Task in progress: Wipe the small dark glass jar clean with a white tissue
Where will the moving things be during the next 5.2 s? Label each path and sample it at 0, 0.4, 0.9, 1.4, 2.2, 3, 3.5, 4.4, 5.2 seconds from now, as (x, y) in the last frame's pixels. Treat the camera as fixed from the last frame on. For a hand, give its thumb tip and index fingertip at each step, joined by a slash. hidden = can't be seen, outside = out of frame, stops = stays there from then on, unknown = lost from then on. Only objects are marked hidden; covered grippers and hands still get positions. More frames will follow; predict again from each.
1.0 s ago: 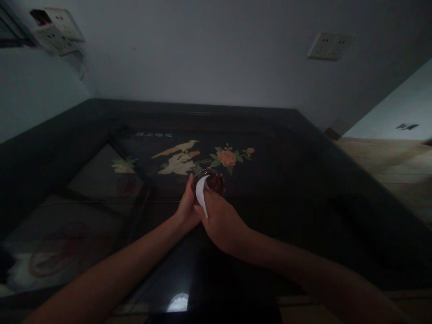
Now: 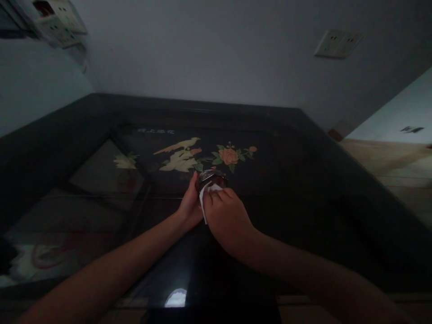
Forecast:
white tissue: (208, 194) (211, 189) (212, 194) (213, 194) (203, 194) (217, 195) (212, 194) (214, 195) (216, 194)
right hand: (207, 203)/(205, 198) (202, 194)/(193, 186) (206, 207)/(205, 195) (209, 205)/(209, 193) (200, 205)/(198, 198) (210, 208)/(210, 189) (213, 199)/(201, 196) (205, 208)/(204, 204) (208, 205)/(208, 195)

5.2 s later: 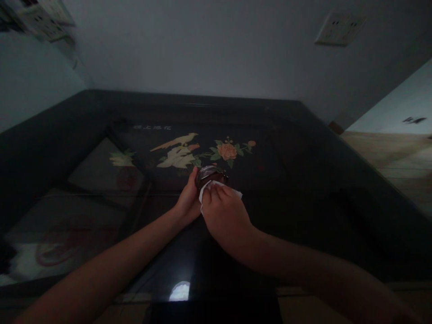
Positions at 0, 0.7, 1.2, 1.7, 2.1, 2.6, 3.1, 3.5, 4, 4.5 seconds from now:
white tissue: (214, 189) (204, 187) (225, 187) (202, 186) (211, 187) (222, 187) (205, 192) (213, 187) (218, 187) (213, 189)
left hand: (199, 168)/(217, 167) (195, 168)/(213, 166) (197, 169)/(214, 164) (194, 167)/(210, 161) (194, 168)/(210, 162) (196, 168)/(213, 164) (197, 167)/(214, 163) (195, 167)/(211, 161) (196, 168)/(214, 164) (198, 168)/(215, 164)
right hand: (205, 201)/(205, 191) (203, 196)/(198, 195) (212, 200)/(211, 179) (201, 197)/(194, 195) (203, 185)/(196, 181) (211, 199)/(210, 185) (210, 194)/(207, 196) (210, 180)/(204, 175) (208, 198)/(207, 187) (209, 197)/(208, 196)

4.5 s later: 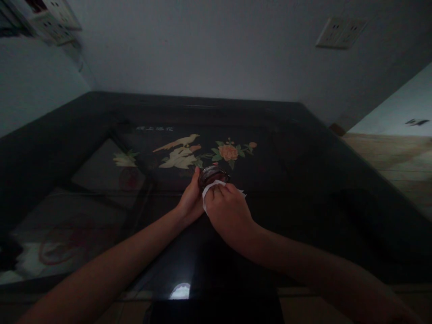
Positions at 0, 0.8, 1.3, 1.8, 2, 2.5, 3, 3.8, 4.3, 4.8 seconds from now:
small dark glass jar: (215, 177) (210, 176) (211, 178) (212, 177) (216, 178) (210, 174) (213, 177) (211, 171) (210, 170) (210, 177)
white tissue: (215, 189) (210, 184) (205, 191) (227, 189) (216, 189) (217, 186) (211, 190) (216, 180) (223, 173) (205, 187)
left hand: (200, 169)/(217, 165) (197, 168)/(213, 162) (197, 169)/(214, 164) (200, 169)/(217, 165) (201, 169)/(218, 166) (197, 168)/(212, 162) (198, 169)/(213, 163) (197, 164)/(216, 164) (202, 169)/(200, 153) (190, 161)/(212, 158)
right hand: (211, 197)/(210, 196) (203, 190)/(197, 190) (206, 200)/(204, 199) (214, 199)/(214, 180) (212, 197)/(212, 194) (211, 175)/(200, 177) (210, 202)/(208, 196) (218, 180)/(218, 183) (210, 178)/(210, 179) (198, 203)/(196, 193)

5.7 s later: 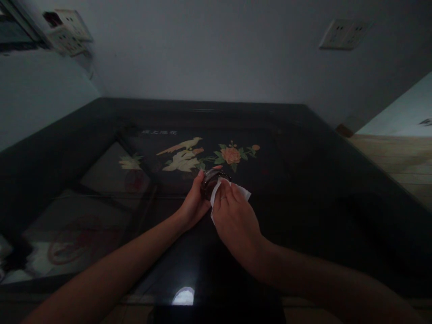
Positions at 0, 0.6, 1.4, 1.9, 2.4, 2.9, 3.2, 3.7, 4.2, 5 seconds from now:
white tissue: (227, 191) (222, 190) (232, 186) (231, 186) (226, 182) (226, 180) (231, 187) (216, 191) (218, 188) (224, 188)
left hand: (203, 171)/(220, 168) (200, 167)/(213, 161) (200, 167)/(214, 162) (200, 169)/(214, 162) (196, 168)/(211, 162) (196, 167)/(211, 163) (200, 169)/(215, 162) (196, 166)/(212, 160) (196, 167)/(212, 161) (201, 168)/(215, 163)
right hand: (215, 204)/(216, 185) (216, 181)/(207, 178) (211, 199)/(207, 178) (214, 198)/(213, 184) (214, 195)/(211, 179) (215, 195)/(211, 178) (214, 199)/(214, 186) (211, 190)/(201, 180) (212, 200)/(204, 196) (213, 199)/(208, 193)

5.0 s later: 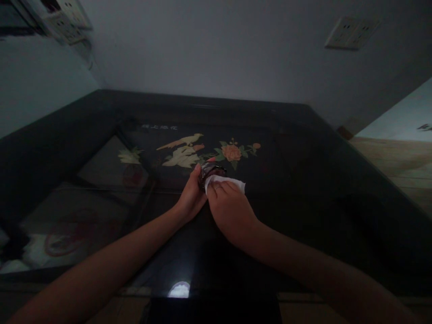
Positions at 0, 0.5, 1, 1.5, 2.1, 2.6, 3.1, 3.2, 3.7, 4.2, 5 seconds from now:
white tissue: (224, 184) (217, 186) (228, 182) (228, 181) (220, 187) (225, 182) (225, 176) (229, 180) (220, 185) (223, 181) (216, 185)
right hand: (212, 195)/(207, 189) (213, 183)/(201, 180) (212, 192)/(210, 178) (213, 192)/(210, 181) (217, 180)/(209, 174) (214, 194)/(209, 186) (215, 189)/(210, 178) (214, 193)/(210, 181) (217, 182)/(208, 176) (213, 194)/(207, 183) (215, 197)/(205, 198)

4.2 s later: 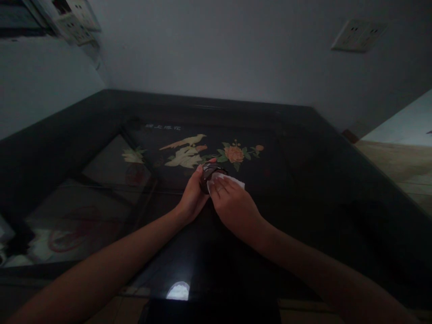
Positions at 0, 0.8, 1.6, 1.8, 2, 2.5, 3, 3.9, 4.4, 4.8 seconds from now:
white tissue: (225, 183) (219, 187) (226, 185) (230, 182) (227, 189) (215, 191) (226, 191) (214, 192) (207, 188) (232, 191)
left hand: (202, 166)/(216, 161) (203, 165)/(215, 159) (202, 165)/(220, 163) (203, 165)/(223, 166) (207, 165)/(225, 166) (200, 162)/(220, 161) (204, 166)/(223, 163) stops
right hand: (215, 195)/(209, 184) (217, 199)/(207, 199) (215, 198)/(211, 187) (218, 199)/(213, 184) (213, 201)/(212, 194) (211, 192)/(200, 180) (211, 206)/(210, 189) (204, 193)/(196, 192) (206, 199)/(205, 199) (215, 204)/(214, 182)

